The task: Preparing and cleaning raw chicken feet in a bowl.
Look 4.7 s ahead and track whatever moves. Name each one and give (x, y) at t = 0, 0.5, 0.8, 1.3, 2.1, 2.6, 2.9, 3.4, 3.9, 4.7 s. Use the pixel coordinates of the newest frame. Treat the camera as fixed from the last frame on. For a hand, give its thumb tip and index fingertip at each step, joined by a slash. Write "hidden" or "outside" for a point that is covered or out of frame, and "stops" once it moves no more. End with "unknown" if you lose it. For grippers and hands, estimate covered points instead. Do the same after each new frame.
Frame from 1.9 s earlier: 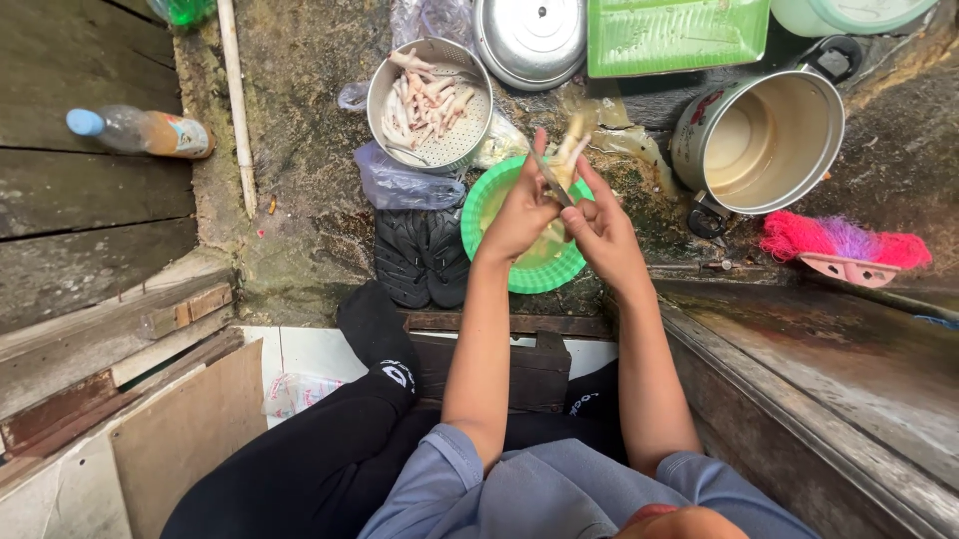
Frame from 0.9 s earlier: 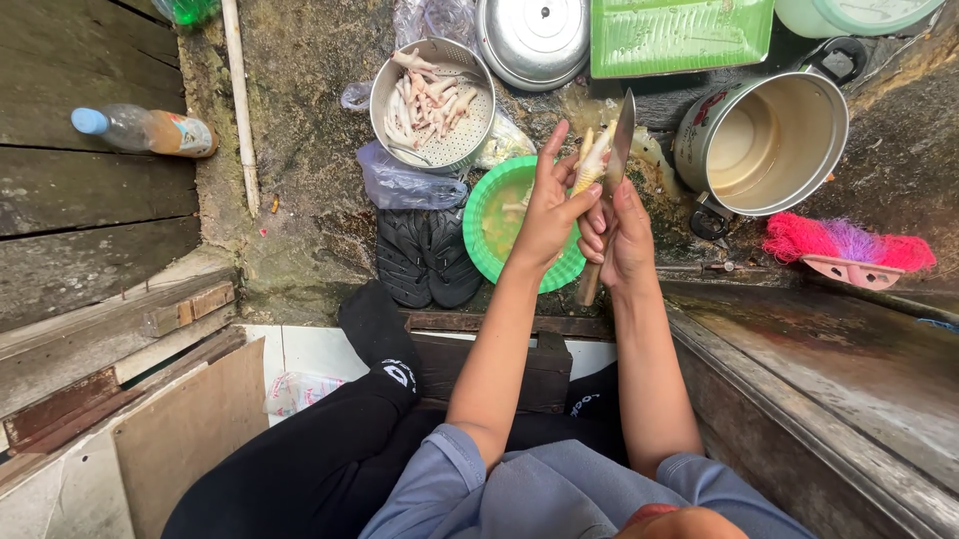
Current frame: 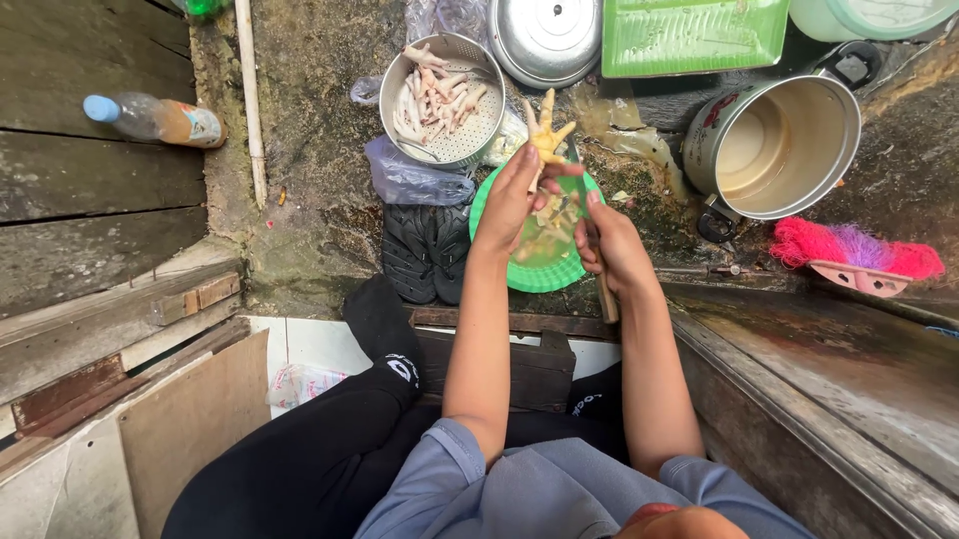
wooden-handled kitchen knife: (592, 222) (598, 201) (574, 200) (596, 188) (605, 186) (626, 191) (604, 195) (595, 187) (600, 187) (608, 202)
raw chicken foot: (542, 147) (550, 153) (573, 152) (598, 157) (606, 151) (602, 160) (584, 150) (599, 149) (600, 155) (586, 164)
left hand: (531, 145)/(559, 144) (524, 146)/(565, 144) (548, 154)/(573, 138) (579, 164)/(601, 176) (589, 166)/(601, 160) (583, 167)/(608, 158) (568, 157)/(582, 140) (580, 165)/(605, 156) (590, 171)/(589, 172) (570, 166)/(581, 168)
right hand: (594, 195)/(574, 214) (604, 187)/(597, 170) (570, 204)/(591, 157) (607, 187)/(605, 161) (610, 187)/(610, 160) (649, 170)/(615, 152) (607, 189)/(618, 148) (595, 192)/(604, 162) (602, 192)/(600, 167) (632, 181)/(608, 196)

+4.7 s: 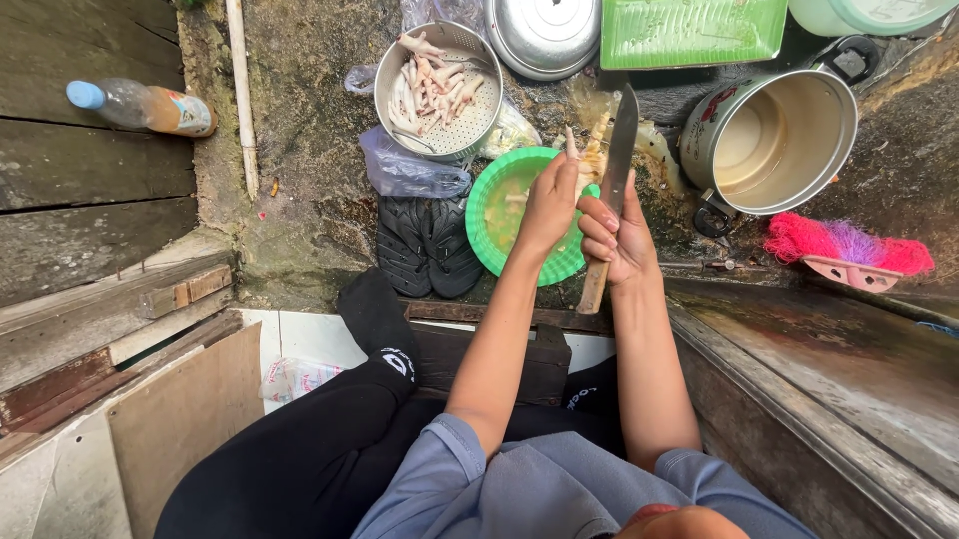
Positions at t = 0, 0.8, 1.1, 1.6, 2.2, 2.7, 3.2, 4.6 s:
wooden-handled kitchen knife: (610, 196) (589, 183) (608, 193) (618, 192) (610, 189) (625, 186) (600, 196) (567, 202)
raw chicken foot: (587, 157) (592, 145) (592, 157) (582, 154) (579, 156) (590, 173) (570, 180) (555, 217)
left hand: (571, 159)/(582, 162) (568, 154)/(582, 151) (576, 159)/(585, 159) (584, 165)/(584, 157) (581, 167)/(579, 144) (589, 183)/(593, 163) (590, 181)/(582, 167) (568, 211)/(558, 212)
right hand: (635, 175)/(610, 190) (590, 188)/(595, 159) (626, 179)/(604, 158) (632, 175)/(622, 147) (617, 181)/(615, 155) (650, 172)/(617, 152) (613, 183)/(586, 172) (568, 199)/(563, 206)

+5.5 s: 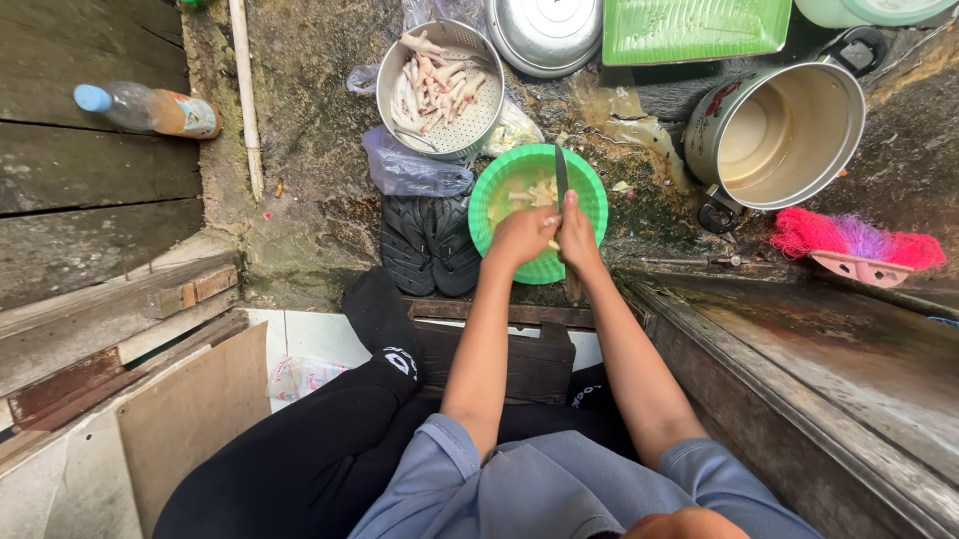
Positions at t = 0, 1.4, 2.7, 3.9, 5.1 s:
wooden-handled kitchen knife: (565, 210) (574, 228) (559, 198) (542, 212) (568, 196)
raw chicken foot: (551, 223) (533, 203) (546, 201) hidden (520, 206)
left hand: (556, 220)/(555, 219) (545, 212)/(544, 186) (553, 217)/(553, 219) (540, 221)/(536, 222) (513, 186)/(525, 185)
right hand: (573, 192)/(552, 227) (577, 199)/(565, 210) (561, 192)/(553, 211) (541, 207)/(544, 220) (575, 183)/(565, 187)

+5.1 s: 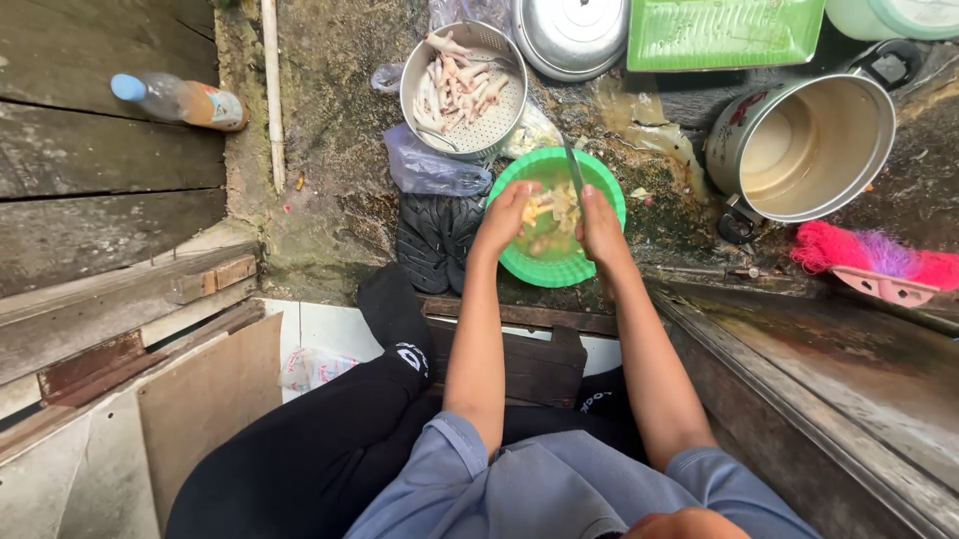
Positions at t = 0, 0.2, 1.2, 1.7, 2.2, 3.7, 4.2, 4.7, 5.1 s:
wooden-handled kitchen knife: (581, 199) (573, 196) (570, 195) (599, 212) (569, 234) (583, 200) (606, 193) (574, 184) (598, 190)
raw chicken foot: (532, 208) (538, 199) (558, 182) (575, 184) (547, 168) (565, 177) (543, 170) (552, 165) (568, 159)
left hand: (526, 188)/(538, 187) (537, 194)/(541, 168) (563, 194)/(539, 125) (572, 201)/(553, 130) (535, 163)/(533, 133) (566, 173)/(557, 158) (547, 161)/(551, 158) (561, 162)/(566, 142) (575, 173)/(569, 128)
right hand: (589, 186)/(579, 190) (579, 193)/(570, 177) (563, 200)/(570, 169) (606, 172)/(593, 167) (575, 202)/(563, 209) (588, 180)/(574, 176) (602, 175)/(590, 157) (572, 188)/(575, 161) (611, 172)/(588, 171)

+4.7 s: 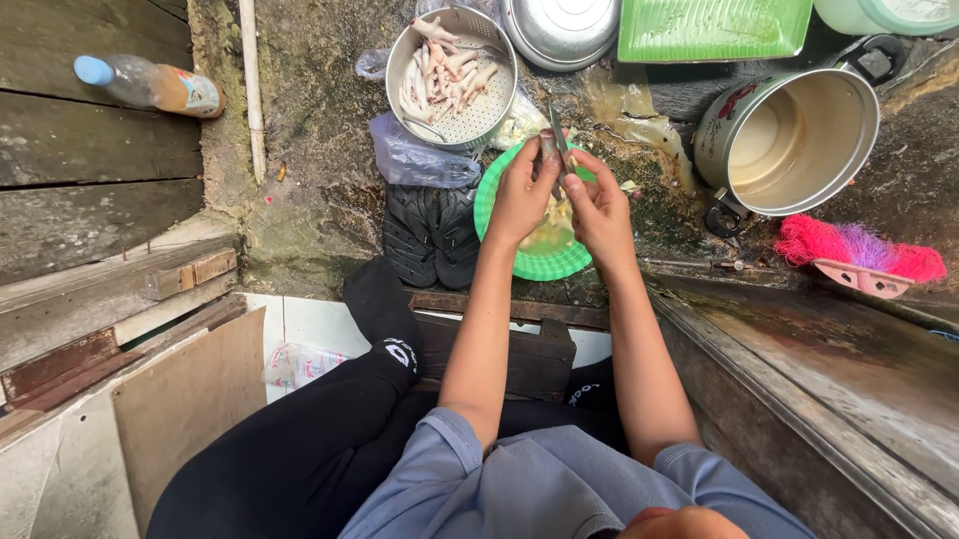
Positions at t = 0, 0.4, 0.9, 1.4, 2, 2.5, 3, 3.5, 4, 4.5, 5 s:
wooden-handled kitchen knife: (569, 177) (594, 183) (579, 175) (585, 194) (607, 183) (581, 176) (600, 164) (610, 177) (610, 176) (570, 184) (574, 178)
raw chicken foot: (548, 157) (564, 151) (556, 157) (567, 163) (579, 143) (585, 139) (600, 141) (589, 146) (570, 142) (560, 151) (558, 160)
left hand: (557, 154)/(563, 134) (572, 165)/(566, 120) (558, 170)/(551, 112) (542, 138)/(565, 175) (575, 162)/(573, 147) (570, 157)/(579, 140) (585, 161)/(592, 140) (584, 168)/(589, 138) (573, 153)/(579, 143) (564, 142)/(570, 173) (569, 157)/(578, 170)
right hand: (568, 181)/(571, 153) (608, 165)/(584, 163) (579, 181)/(573, 155) (583, 181)/(571, 165) (623, 167)/(600, 164) (577, 182)/(592, 142) (598, 170)/(606, 144) (632, 161)/(610, 174) (634, 158)/(604, 148) (565, 185)/(605, 138) (570, 179)/(578, 163)

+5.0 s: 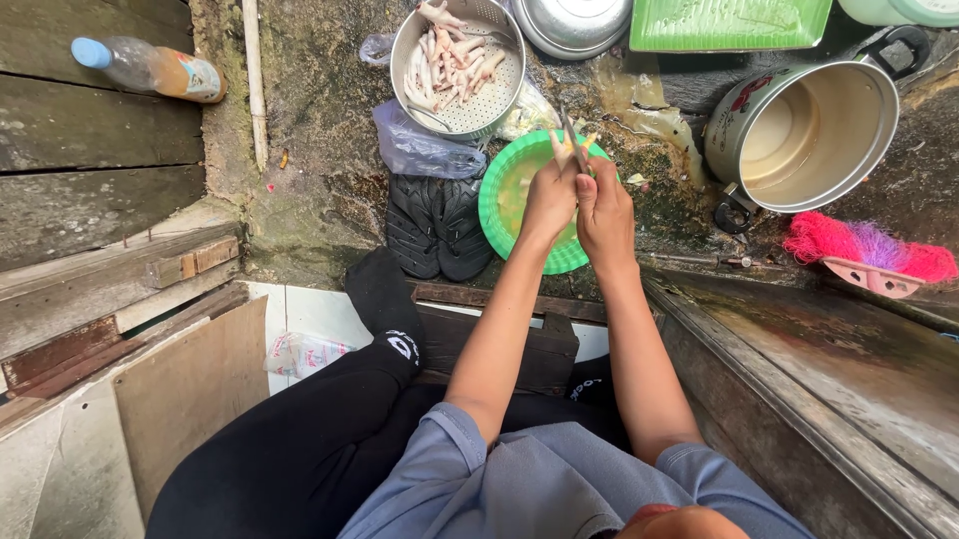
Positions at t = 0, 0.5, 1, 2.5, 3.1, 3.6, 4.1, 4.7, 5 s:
wooden-handled kitchen knife: (584, 174) (579, 180) (575, 202) (585, 201) (559, 195) (575, 181) (565, 195) (562, 191) (582, 185)
raw chicken foot: (568, 154) (561, 184) (557, 194) (548, 155) (551, 163) (566, 162) (562, 169) stops
left hand: (579, 151)/(589, 164) (572, 189)/(577, 182) (567, 207)/(563, 200) (529, 135)/(562, 157) (536, 132)/(567, 164) (551, 146)/(568, 174) (547, 144)/(565, 175) (542, 147)/(554, 183) (548, 145)/(591, 157)
right hand: (581, 174)/(589, 158) (580, 181)/(575, 185) (581, 183)/(562, 206) (587, 186)/(596, 140) (556, 205)/(559, 157) (583, 182)/(576, 157) (570, 208)/(565, 165) (566, 200)/(561, 172) (590, 187)/(578, 160)

